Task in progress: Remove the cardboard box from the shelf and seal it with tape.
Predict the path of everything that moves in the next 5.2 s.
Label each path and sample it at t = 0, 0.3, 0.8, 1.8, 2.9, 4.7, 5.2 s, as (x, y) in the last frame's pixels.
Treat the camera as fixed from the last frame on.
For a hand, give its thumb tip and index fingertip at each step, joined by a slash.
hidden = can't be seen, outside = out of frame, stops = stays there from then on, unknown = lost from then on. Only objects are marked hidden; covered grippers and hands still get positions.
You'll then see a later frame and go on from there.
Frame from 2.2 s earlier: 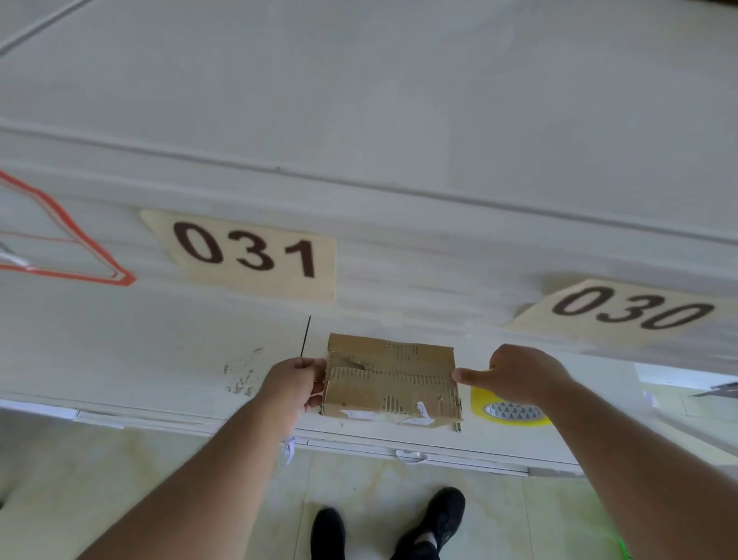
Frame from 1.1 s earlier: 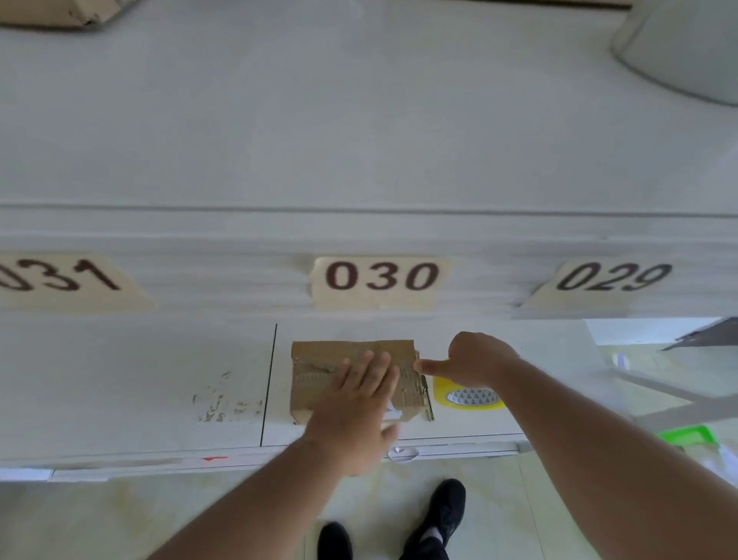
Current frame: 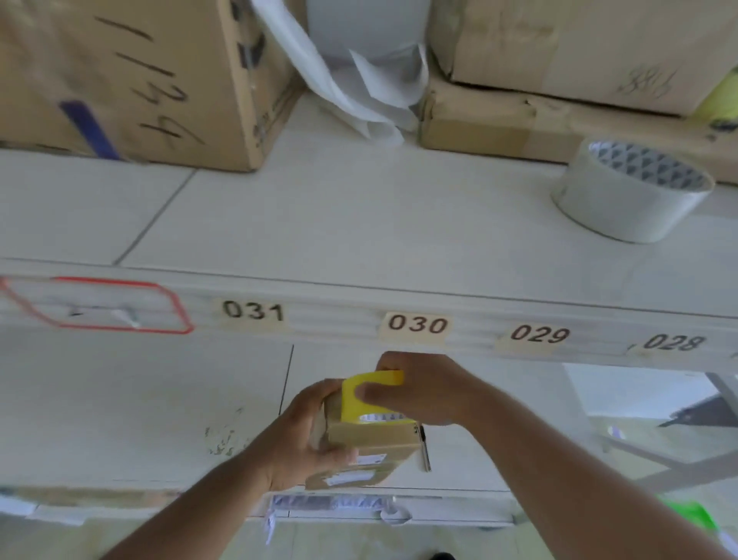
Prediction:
small cardboard box with white labels: (367, 439) (335, 451) (341, 436) (330, 430) (351, 433) (376, 424) (334, 417)
yellow tape roll: (376, 401) (329, 417) (447, 429) (435, 453) (456, 419) (415, 402) (422, 400)
left hand: (356, 453)/(348, 386) (322, 448)/(311, 392) (321, 450)/(312, 388) (388, 456)/(380, 385) (313, 457)/(303, 395) (369, 452)/(362, 370) (314, 426)/(304, 363)
right hand: (360, 387)/(387, 392) (296, 409)/(334, 403) (397, 410)/(449, 413) (381, 417)/(427, 430) (410, 405)/(447, 406) (392, 393)/(391, 388) unknown

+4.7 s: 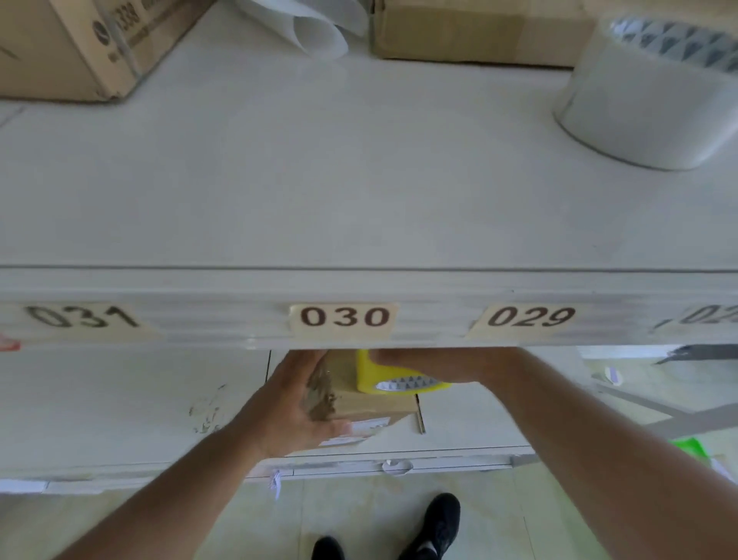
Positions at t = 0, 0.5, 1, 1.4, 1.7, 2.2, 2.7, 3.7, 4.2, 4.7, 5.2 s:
small cardboard box with white labels: (357, 400) (312, 395) (316, 394) (318, 393) (316, 384) (297, 388) (293, 388) (319, 419) stops
yellow tape roll: (400, 373) (408, 370) (415, 368) (409, 386) (409, 391) (384, 419) (353, 434) (330, 380) (317, 392) (311, 403) (301, 407)
slim metal utility knife: (419, 410) (419, 410) (419, 410) (419, 410) (419, 410) (419, 410) (419, 410) (419, 410) (419, 410) (415, 387) (413, 383)
left hand: (351, 430)/(340, 343) (290, 407)/(277, 339) (291, 405)/(280, 339) (288, 402)/(283, 343) (377, 442)/(366, 371) (346, 422)/(331, 359) (307, 424)/(272, 360) (324, 353)/(328, 374) (324, 346)/(312, 384) (361, 366)/(341, 383) (346, 373)/(334, 378)

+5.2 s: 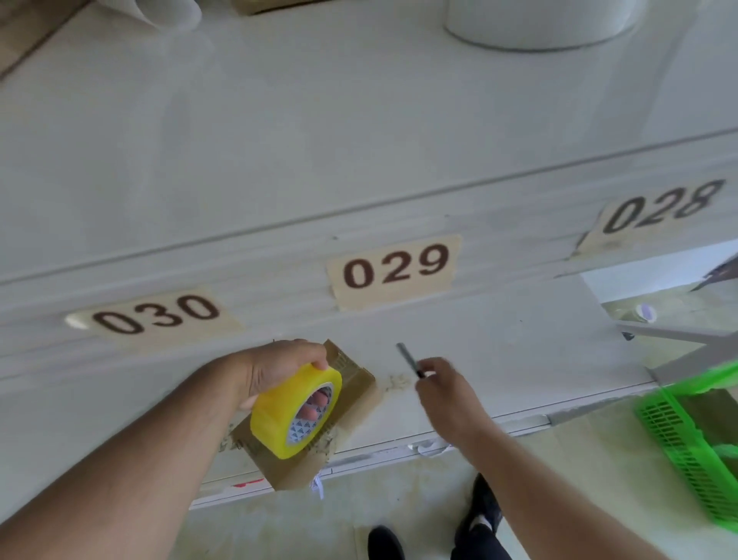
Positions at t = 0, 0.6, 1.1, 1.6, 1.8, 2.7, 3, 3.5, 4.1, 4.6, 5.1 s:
small cardboard box with white labels: (311, 418) (311, 418) (311, 418) (311, 418) (311, 418) (311, 418) (311, 418) (299, 410) (356, 372) stops
yellow tape roll: (296, 410) (294, 418) (294, 419) (293, 422) (292, 422) (282, 439) (276, 440) (156, 449) (232, 475) (304, 486) (387, 530)
slim metal utility knife: (413, 364) (376, 397) (350, 385) (350, 388) (366, 386) (424, 383) stops
left hand: (334, 368)/(328, 374) (322, 376)/(330, 373) (325, 375)/(334, 378) (321, 379)/(333, 378) (320, 375)/(332, 376) (298, 394)/(310, 388) (285, 388)/(299, 384) (118, 411)/(131, 418) (214, 410)/(226, 390) (270, 453)/(246, 423) (321, 467)/(345, 421)
right hand: (424, 381)/(415, 371) (395, 396)/(396, 417) (369, 392)/(366, 391) (373, 401)/(369, 397) (377, 390)/(387, 407) (345, 355)/(350, 366) (323, 392)/(366, 351) (255, 485)/(280, 416) (300, 411)/(309, 414) (291, 469)/(313, 383) (380, 519)/(378, 426)

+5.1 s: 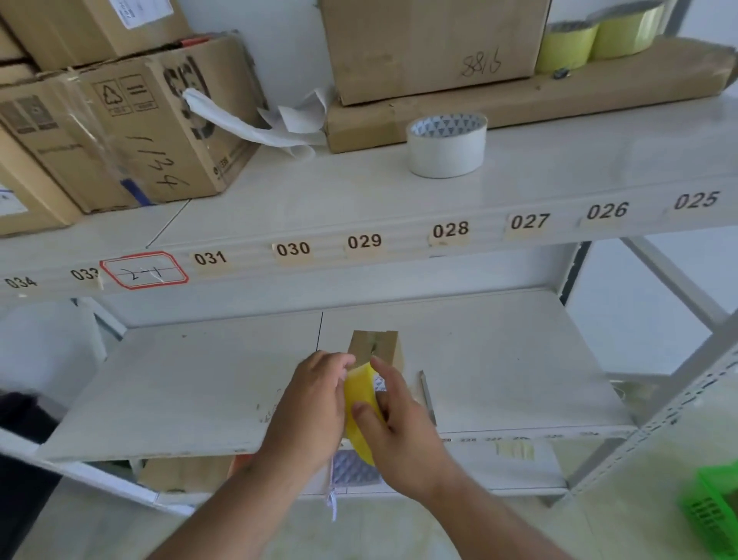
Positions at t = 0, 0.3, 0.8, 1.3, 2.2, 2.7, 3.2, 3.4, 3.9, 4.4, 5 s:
yellow tape roll: (366, 412) (377, 418) (376, 417) (375, 447) (383, 445) (384, 445) (384, 450) (383, 446) (362, 441) (354, 434) (259, 401)
left hand: (335, 369)/(352, 353) (351, 379)/(365, 375) (352, 377)/(356, 387) (346, 375)/(353, 344) (364, 395)/(368, 370) (363, 390)/(369, 372) (361, 394)/(373, 395) (361, 397)/(368, 404) (336, 381)/(338, 378) (344, 405)/(361, 426) (282, 406)/(273, 415)
right hand: (362, 399)/(369, 355) (372, 404)/(376, 360) (371, 404)/(365, 366) (379, 412)/(370, 407) (374, 406)/(365, 404) (374, 406)/(364, 406) (377, 413)/(366, 411) (374, 414)/(371, 398) (367, 427)/(362, 397) (364, 407)/(363, 414) (375, 394)/(385, 386)

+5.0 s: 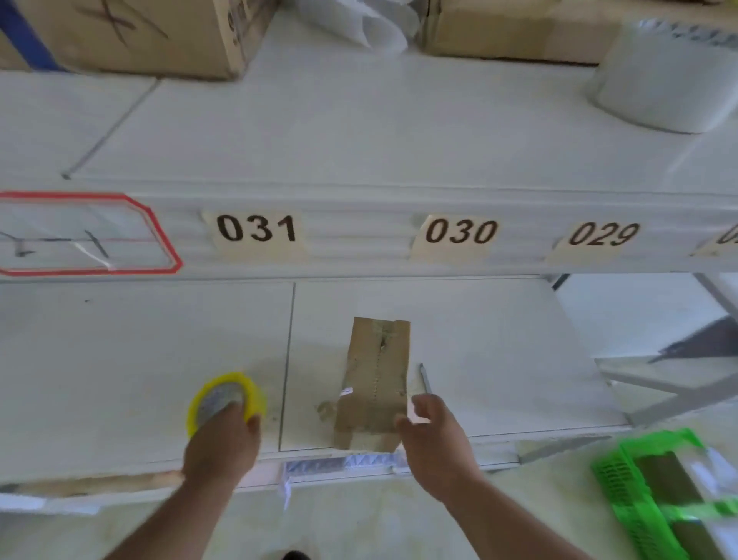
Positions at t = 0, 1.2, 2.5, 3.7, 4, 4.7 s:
small cardboard box with white labels: (374, 383) (360, 391) (373, 399) (375, 400) (374, 405) (363, 421)
left hand: (256, 412)/(243, 425) (322, 390)/(331, 390) (338, 380)/(330, 402) (342, 394)/(353, 414) (328, 401)/(344, 427) (327, 390)/(347, 407)
right hand: (402, 410)/(408, 396) (364, 354)/(378, 323) (377, 335)/(389, 366) (372, 359)/(390, 326) (401, 340)/(402, 355) (367, 370)/(385, 353)

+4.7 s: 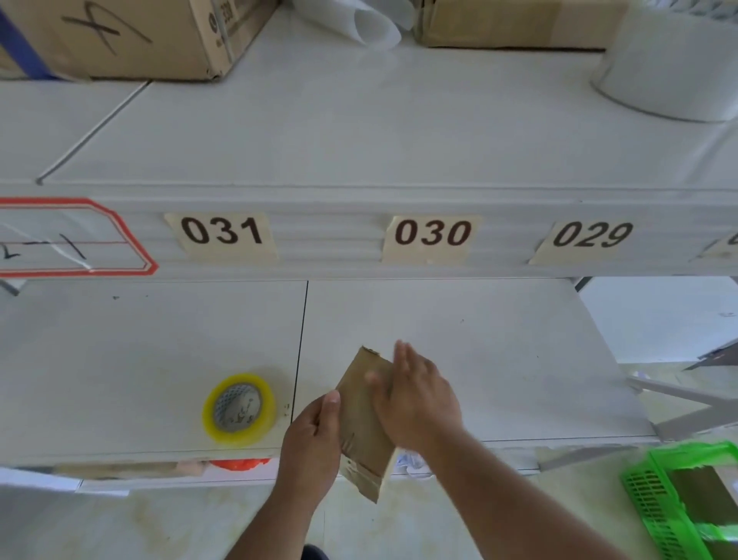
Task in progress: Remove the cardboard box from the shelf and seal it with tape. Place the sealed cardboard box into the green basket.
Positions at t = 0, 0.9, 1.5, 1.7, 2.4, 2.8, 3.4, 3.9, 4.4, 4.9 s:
small cardboard box with white labels: (367, 421) (380, 390) (378, 386) (373, 387) (425, 393) (543, 469) outside outside outside outside
left hand: (330, 390)/(351, 407) (348, 395)/(355, 398) (346, 395)/(359, 404) (343, 391)/(360, 405) (387, 406)/(385, 383) (498, 480)/(503, 451) outside outside outside outside
right hand: (370, 370)/(392, 354) (370, 395)/(377, 359) (355, 461)/(356, 431) (388, 415)/(378, 400) (453, 412)/(436, 415) (593, 521)/(536, 479) outside outside outside outside

